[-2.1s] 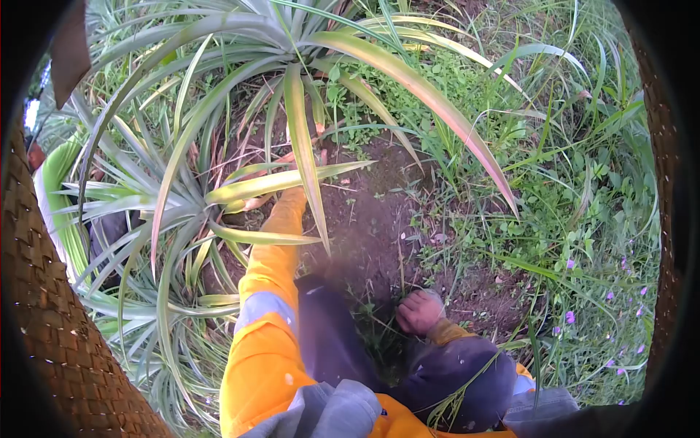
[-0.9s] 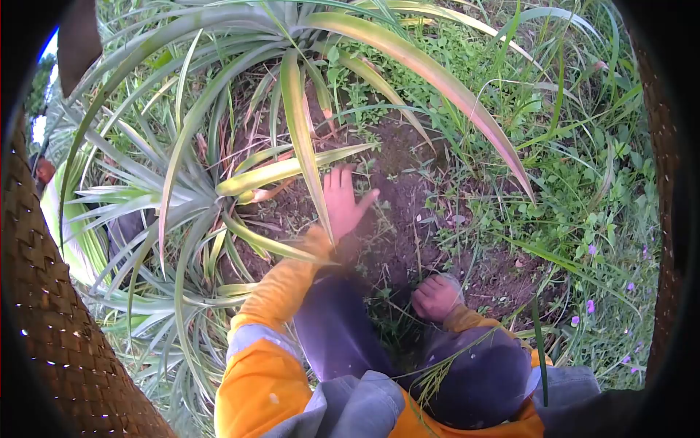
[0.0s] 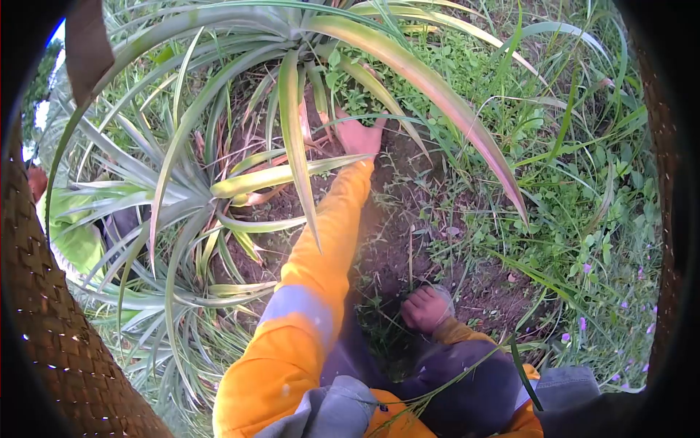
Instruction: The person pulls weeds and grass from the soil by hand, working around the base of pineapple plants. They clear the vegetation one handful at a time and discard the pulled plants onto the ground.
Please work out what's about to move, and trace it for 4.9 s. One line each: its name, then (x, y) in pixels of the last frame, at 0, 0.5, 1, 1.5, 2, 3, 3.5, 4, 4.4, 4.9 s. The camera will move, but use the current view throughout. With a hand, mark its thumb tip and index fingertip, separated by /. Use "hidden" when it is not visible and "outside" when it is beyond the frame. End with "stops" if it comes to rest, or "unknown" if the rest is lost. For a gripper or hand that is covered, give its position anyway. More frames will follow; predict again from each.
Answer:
handful of small leafy weeds: (352, 105) (347, 137) (333, 113) (332, 120) (354, 128) (392, 248) hidden hidden hidden hidden
left hand: (373, 110)/(339, 105) (356, 128)/(352, 131) (339, 107)/(338, 109) (338, 116)/(327, 108) (361, 125)/(355, 122) (394, 253)/(392, 251) (358, 243)/(324, 221) (352, 229)/(339, 214) (378, 238)/(372, 224) (437, 257)/(454, 223)
right hand: (409, 313)/(411, 307) (407, 308)/(411, 306) (409, 310)/(411, 307) (409, 311)/(411, 306) (408, 310)/(410, 308) (409, 307)/(411, 304) (431, 207)/(446, 191) (384, 263)/(390, 261) (372, 298)/(374, 277) (464, 237)/(471, 233)

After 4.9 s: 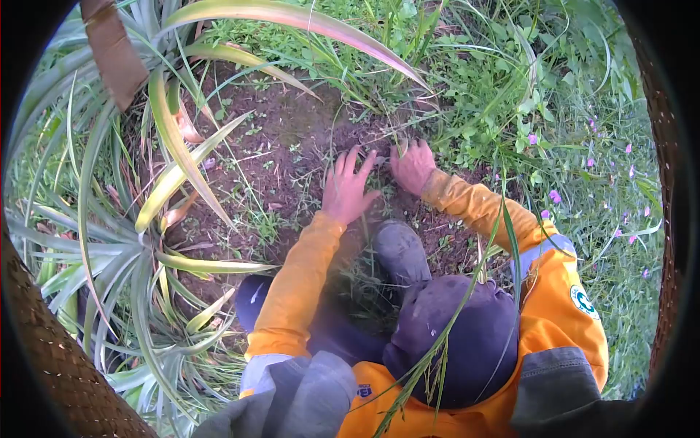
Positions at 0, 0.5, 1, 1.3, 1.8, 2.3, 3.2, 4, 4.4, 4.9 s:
thin grass blades: hidden (425, 148) (397, 164) (377, 234) (384, 249) stops
left hand: (373, 192)/(374, 150) (401, 209)/(401, 205) (376, 206)/(372, 193) (324, 149)/(321, 140) (365, 200)/(367, 175) (399, 192)/(395, 184) (395, 199)/(398, 185) (412, 154)/(417, 138) (397, 187)/(397, 181) (402, 149)/(401, 145)
right hand: (393, 161)/(399, 155) (430, 164)/(437, 168) (387, 178)/(398, 177) (327, 241)/(335, 235) (400, 199)/(394, 185) (417, 178)/(423, 178) (443, 189)/(449, 199) (435, 206)/(435, 206) (430, 161)/(441, 132) (429, 196)/(430, 187)

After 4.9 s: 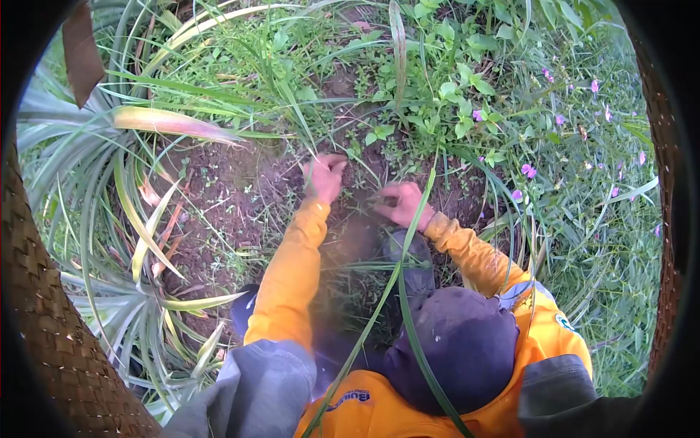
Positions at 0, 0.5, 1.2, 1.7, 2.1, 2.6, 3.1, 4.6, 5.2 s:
small broadleaf weed sprig: (378, 134) (343, 208) (366, 200) (416, 254) (416, 254) (416, 254) hidden hidden hidden
leafy weed with grass stalks: hidden hidden (433, 132) (433, 132) (421, 130) (444, 158) (367, 232) hidden hidden
handful of grass and leafy weeds: hidden hidden hidden hidden hidden hidden (456, 119) (461, 132) (461, 136)
left hand: (344, 166)/(343, 162) (337, 179)/(333, 170) (363, 134)/(359, 124) (360, 146)/(351, 126) (373, 170)/(370, 165) (345, 200)/(346, 193) (296, 213)/(276, 195) (337, 211)/(311, 178) (345, 211)/(321, 181)
right hand: (378, 207)/(378, 198) (350, 215)/(351, 208) (366, 195)/(365, 189) (412, 165)/(434, 146) (401, 138)/(415, 125) (431, 168)/(434, 158) (363, 242)/(365, 215) (446, 148)/(452, 147) (452, 152)/(467, 152)

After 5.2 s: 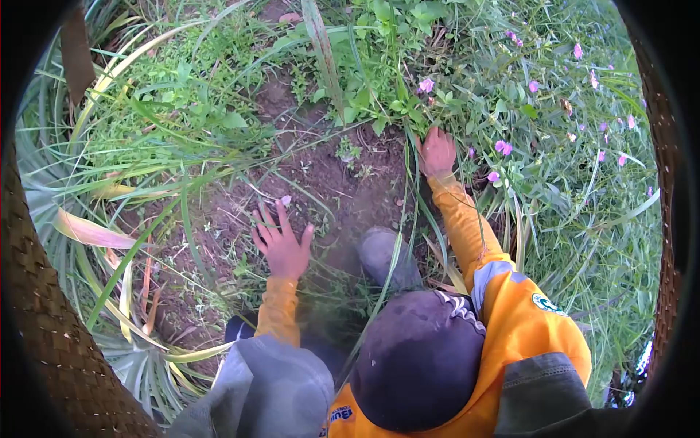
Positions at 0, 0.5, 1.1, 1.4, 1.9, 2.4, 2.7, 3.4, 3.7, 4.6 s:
handful of grass and leafy weeds: (421, 118) (372, 185) (290, 245) (314, 218) stops
left hand: (311, 227)/(277, 202) (302, 221)/(273, 200) (225, 244)/(225, 242) (274, 237)/(262, 222) (296, 223)/(271, 205) stops
right hand: (414, 136)/(431, 132) (352, 214)/(353, 196) (301, 252)/(305, 232) (330, 229)/(328, 215) (393, 119)/(400, 99) (392, 81)/(399, 80) (389, 79)/(395, 79) (397, 78)/(390, 90) (402, 84)/(394, 89) (400, 83)/(403, 83)

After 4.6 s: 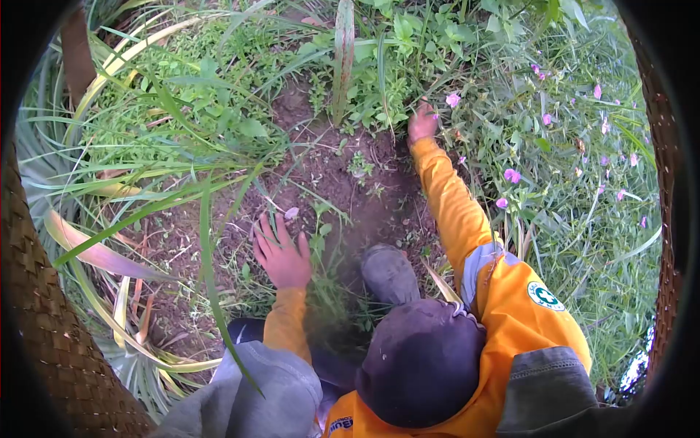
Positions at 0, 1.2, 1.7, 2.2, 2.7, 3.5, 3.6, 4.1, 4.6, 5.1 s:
tall grass clump: (427, 64) (427, 64) (427, 64) (427, 64) (427, 64) (427, 64) (427, 64) (413, 70) (409, 71) (422, 79)
right hand: (414, 101)/(416, 101) (422, 95)/(427, 96) (421, 102)/(423, 103) (403, 86)/(423, 86) (395, 89)/(408, 76) (414, 77)/(415, 87) (409, 101)/(419, 95) (390, 106)/(400, 91) (389, 95)/(395, 89) (397, 92)/(405, 88)

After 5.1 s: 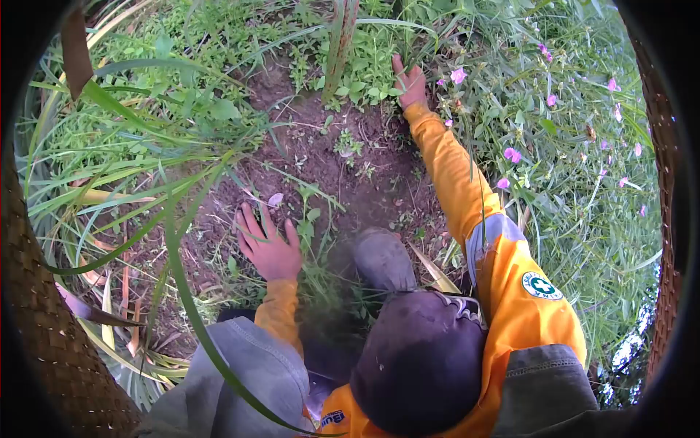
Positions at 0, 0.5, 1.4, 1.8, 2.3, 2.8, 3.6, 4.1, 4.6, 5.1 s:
tall grass clump: (416, 46) (416, 46) (416, 46) (422, 31) (443, 34) (344, 92) (193, 266) stops
left hand: (287, 221)/(261, 203) (286, 219)/(260, 200) (287, 221)/(261, 202) (286, 219)/(261, 202) (287, 222)/(261, 204) (276, 226)/(245, 208) (221, 332)/(217, 327) (262, 334)/(255, 326) (275, 328)/(268, 319) (292, 321)/(286, 311)
right hand: (387, 64)/(395, 61) (410, 96)/(407, 75) (408, 57)/(432, 49) (412, 42)/(426, 35) (431, 52)/(436, 48) (305, 154)/(309, 150) (416, 133)/(444, 129) (450, 91)/(464, 85) (474, 97)/(475, 95) (496, 116)/(486, 113)

